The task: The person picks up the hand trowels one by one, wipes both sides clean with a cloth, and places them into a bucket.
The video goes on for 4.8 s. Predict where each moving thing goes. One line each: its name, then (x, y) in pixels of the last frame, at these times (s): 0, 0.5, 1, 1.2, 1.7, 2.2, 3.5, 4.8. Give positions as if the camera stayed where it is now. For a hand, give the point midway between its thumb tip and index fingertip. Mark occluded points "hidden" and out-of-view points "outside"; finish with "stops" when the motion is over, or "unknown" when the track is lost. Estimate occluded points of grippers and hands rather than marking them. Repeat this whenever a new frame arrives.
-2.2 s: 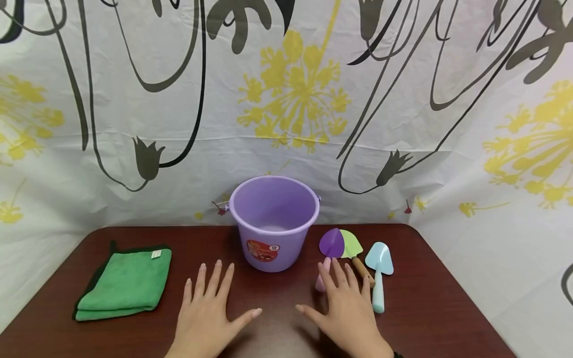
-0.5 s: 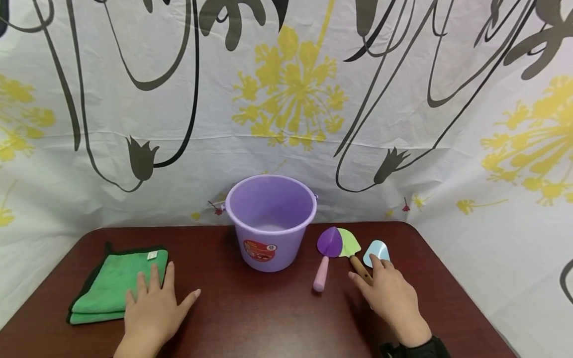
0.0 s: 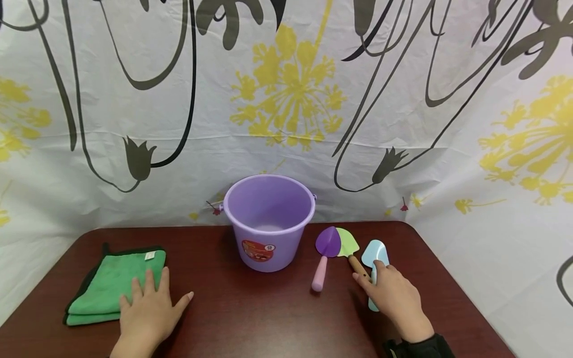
light blue hand trowel: (375, 270) (375, 270) (375, 270) (375, 270) (374, 269) (376, 270) (379, 267) (381, 252)
right hand: (369, 272) (367, 286) (371, 291) (371, 292) (376, 296) (381, 293) (390, 285) (394, 258)

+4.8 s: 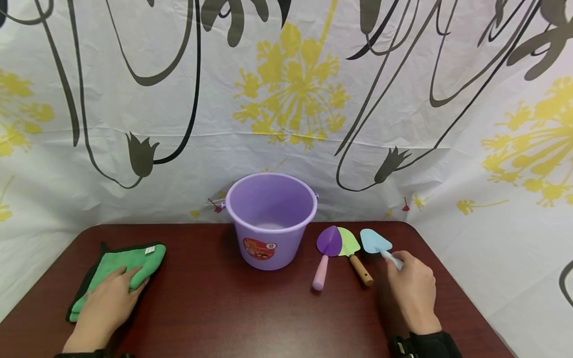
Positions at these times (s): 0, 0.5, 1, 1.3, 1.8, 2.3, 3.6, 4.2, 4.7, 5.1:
green cloth with black trim: (116, 271) (116, 270) (117, 269) (124, 265) (144, 252) (178, 256) (262, 273) (263, 275) (263, 268) (260, 273)
light blue hand trowel: (383, 252) (380, 242) (370, 237) (365, 239) (356, 252) (334, 267) (309, 282) (308, 280) (302, 279) (303, 279)
left hand: (147, 275) (147, 275) (143, 272) (141, 265) (141, 257) (165, 244) (269, 281) (282, 292) (283, 288) (284, 287)
right hand: (396, 258) (397, 249) (393, 246) (395, 249) (388, 257) (367, 267) (336, 280) (335, 281) stops

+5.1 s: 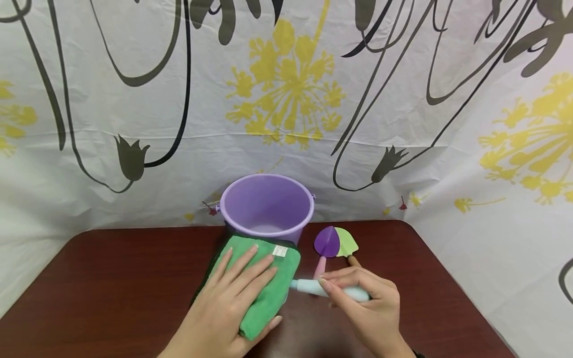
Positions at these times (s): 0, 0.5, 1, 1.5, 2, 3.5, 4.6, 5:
green cloth with black trim: (255, 280) (254, 279) (254, 275) (235, 277) (242, 276) (257, 288) (248, 278) (252, 280)
light blue hand trowel: (301, 284) (304, 285) (309, 282) (311, 280) (308, 285) (303, 293) (319, 278) (313, 281)
left hand: (281, 294) (265, 287) (249, 280) (228, 267) (243, 270) (262, 306) (237, 276) (248, 279)
right hand: (329, 286) (334, 285) (340, 283) (344, 282) (341, 285) (326, 293) (357, 279) (350, 285)

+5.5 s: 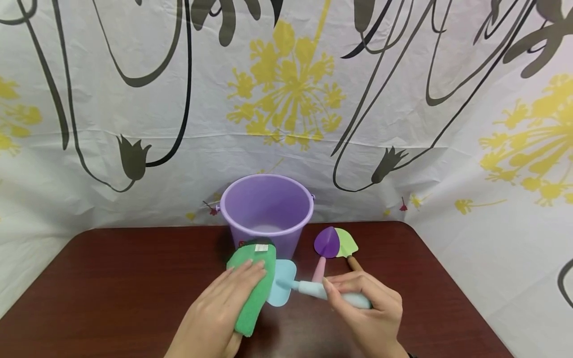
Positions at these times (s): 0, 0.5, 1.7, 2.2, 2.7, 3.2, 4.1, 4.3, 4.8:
green cloth with black trim: (253, 283) (255, 295) (258, 293) (252, 279) (254, 284) (261, 300) (261, 299) (256, 294) (249, 279)
left hand: (249, 288) (285, 312) (269, 311) (249, 290) (256, 299) (290, 327) (288, 312) (265, 306) (241, 287)

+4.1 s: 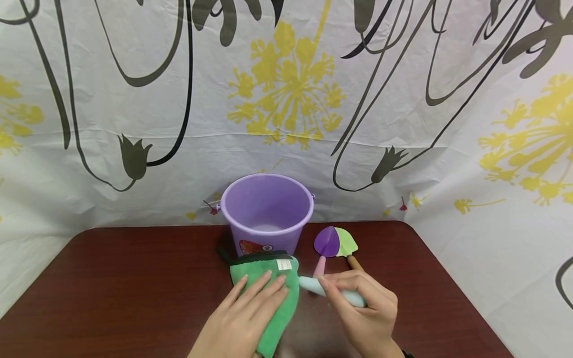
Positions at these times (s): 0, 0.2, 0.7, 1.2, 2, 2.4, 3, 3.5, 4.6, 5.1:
green cloth with black trim: (261, 297) (256, 292) (250, 277) (244, 294) (251, 289) (261, 293) (258, 293) (252, 292) (223, 282) (226, 282)
light blue hand trowel: (304, 282) (300, 281) (306, 279) (312, 277) (310, 273) (291, 278) (284, 279) (286, 280) (295, 278) (283, 280)
left hand: (289, 311) (265, 305) (241, 285) (241, 264) (221, 260) (224, 258) (222, 256) (218, 257) (196, 245) (200, 248)
right hand: (330, 287) (333, 286) (341, 282) (351, 278) (350, 277) (329, 284) (318, 289) (318, 289) (325, 288) (313, 291)

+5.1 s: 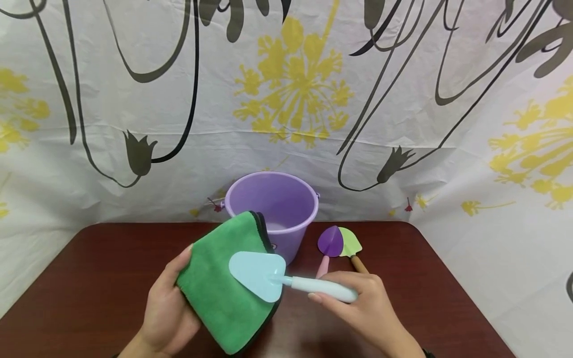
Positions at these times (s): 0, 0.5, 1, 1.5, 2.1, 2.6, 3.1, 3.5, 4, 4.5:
green cloth with black trim: (230, 281) (235, 284) (251, 293) (253, 296) (251, 294) (242, 288) (229, 284) (230, 284) (252, 293) (266, 301)
light blue hand trowel: (287, 280) (280, 285) (271, 293) (268, 298) (272, 296) (287, 289) (304, 283) (303, 283) (289, 297) (277, 309)
left hand: (205, 246) (216, 247) (223, 254) (225, 258) (221, 256) (216, 252) (198, 251) (201, 251) (226, 257) (236, 266)
right hand: (318, 292) (310, 296) (304, 306) (305, 313) (308, 311) (322, 302) (336, 295) (335, 294) (325, 307) (320, 323)

